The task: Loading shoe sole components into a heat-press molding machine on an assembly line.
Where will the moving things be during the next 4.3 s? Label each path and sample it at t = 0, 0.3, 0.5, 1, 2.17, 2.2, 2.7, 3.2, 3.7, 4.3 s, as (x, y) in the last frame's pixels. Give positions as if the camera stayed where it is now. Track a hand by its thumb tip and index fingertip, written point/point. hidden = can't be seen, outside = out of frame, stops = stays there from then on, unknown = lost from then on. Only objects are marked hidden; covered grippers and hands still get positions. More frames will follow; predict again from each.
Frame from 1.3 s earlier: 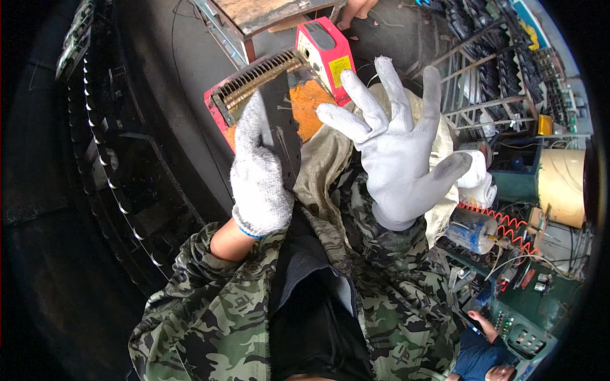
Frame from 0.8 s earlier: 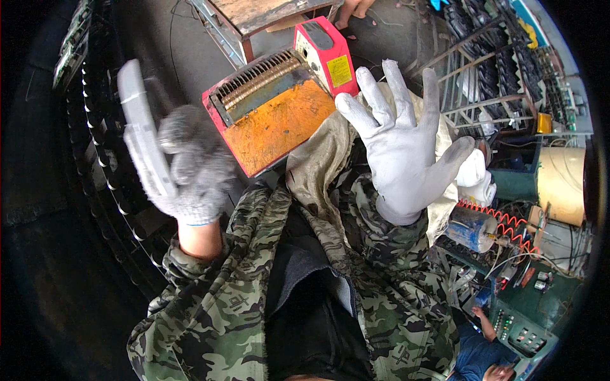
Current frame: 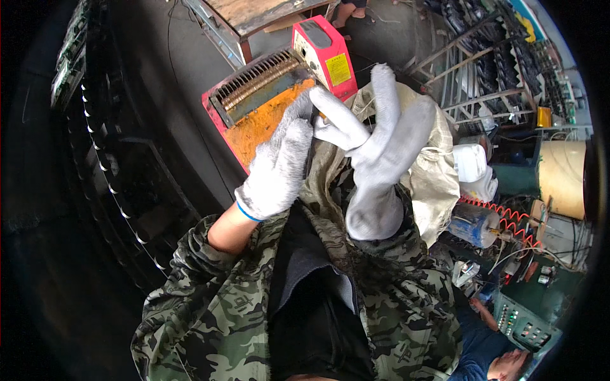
dark gray flat sole insert with holes: (310, 135) (303, 136) (275, 122) (316, 121) (327, 130) (322, 129) (356, 121) (405, 147) (365, 124) (359, 124)
left hand: (322, 145)/(306, 99) (267, 114)/(305, 114) (237, 108)/(287, 103) (312, 146)/(303, 96) (319, 151)/(293, 91) (317, 148)/(297, 90) (339, 108)/(343, 81) (404, 155)/(391, 109) (363, 116)/(333, 72) (344, 129)/(337, 80)
right hand: (346, 237)/(429, 96) (382, 222)/(432, 101) (403, 208)/(463, 106) (448, 220)/(457, 102) (352, 280)/(448, 127) (344, 281)/(436, 132) (373, 237)/(456, 113) (478, 275)/(526, 190) (397, 247)/(483, 147) (360, 256)/(474, 145)

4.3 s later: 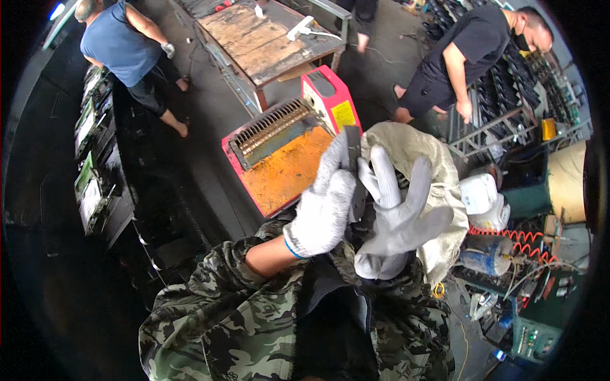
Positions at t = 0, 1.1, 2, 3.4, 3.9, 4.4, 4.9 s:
dark gray flat sole insert with holes: (354, 171) (371, 168) hidden hidden hidden hidden hidden
left hand: (340, 176)/(336, 136) (356, 155)/(371, 155) (394, 181)/(394, 180) (324, 103)/(324, 104) (368, 136)/(366, 122) (323, 123)/(318, 118) (199, 109)/(198, 103)
right hand: (350, 272)/(437, 178) (501, 180)/(473, 132) (428, 206)/(448, 184) (478, 179)/(455, 137) (472, 164)/(441, 122) (404, 146)/(401, 101) (277, 81)/(290, 72)

